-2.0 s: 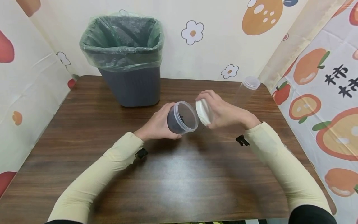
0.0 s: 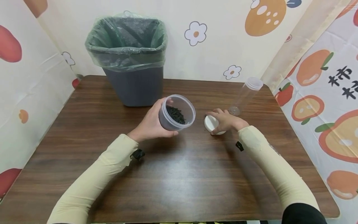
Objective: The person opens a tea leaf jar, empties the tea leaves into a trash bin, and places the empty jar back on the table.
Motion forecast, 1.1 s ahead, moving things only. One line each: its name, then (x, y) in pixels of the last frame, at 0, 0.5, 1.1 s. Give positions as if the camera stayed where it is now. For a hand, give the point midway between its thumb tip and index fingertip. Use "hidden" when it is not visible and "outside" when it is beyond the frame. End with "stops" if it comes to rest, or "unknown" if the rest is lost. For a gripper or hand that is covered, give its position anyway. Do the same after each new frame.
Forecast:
clear plastic jar: (177, 113) (152, 94) (104, 37)
left hand: (174, 116) (150, 97) (103, 40)
right hand: (209, 124) (196, 87) (173, 33)

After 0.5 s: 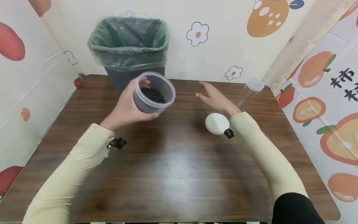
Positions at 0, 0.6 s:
clear plastic jar: (154, 93) (107, 37)
left hand: (151, 97) (106, 40)
right hand: (198, 87) (176, 34)

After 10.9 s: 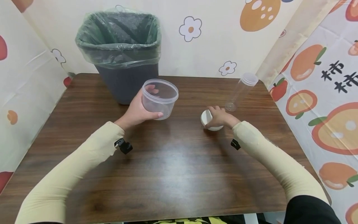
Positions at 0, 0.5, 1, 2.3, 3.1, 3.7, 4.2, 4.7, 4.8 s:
clear plastic jar: (159, 100) (167, 110) (170, 113) (173, 120) (173, 110) (173, 113) (174, 119) stops
white round jar lid: (211, 120) (211, 120) (200, 111) (182, 116) (181, 107) (181, 109) (183, 114) stops
left hand: (157, 100) (165, 112) (168, 114) (173, 121) (173, 111) (172, 114) (174, 119) stops
right hand: (206, 117) (207, 118) (200, 111) (182, 118) (179, 104) (182, 103) (185, 118) (182, 115) (182, 114)

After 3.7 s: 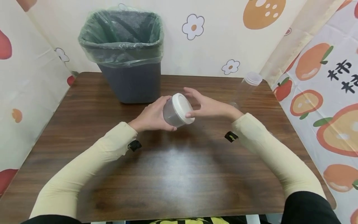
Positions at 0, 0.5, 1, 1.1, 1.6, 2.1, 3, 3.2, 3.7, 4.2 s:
clear plastic jar: (175, 112) (176, 118) (175, 117) (175, 116) (176, 115) (175, 119) (179, 117) (180, 116) (184, 107) (199, 100)
white round jar lid: (183, 108) (185, 114) (185, 114) (185, 114) (185, 111) (184, 114) (186, 111) (186, 111) (189, 100) (203, 91)
left hand: (174, 113) (176, 118) (175, 117) (175, 117) (177, 117) (175, 120) (180, 116) (180, 116) (185, 105) (180, 102)
right hand: (184, 102) (187, 118) (184, 115) (184, 114) (185, 111) (185, 118) (183, 116) (182, 115) (186, 107) (200, 97)

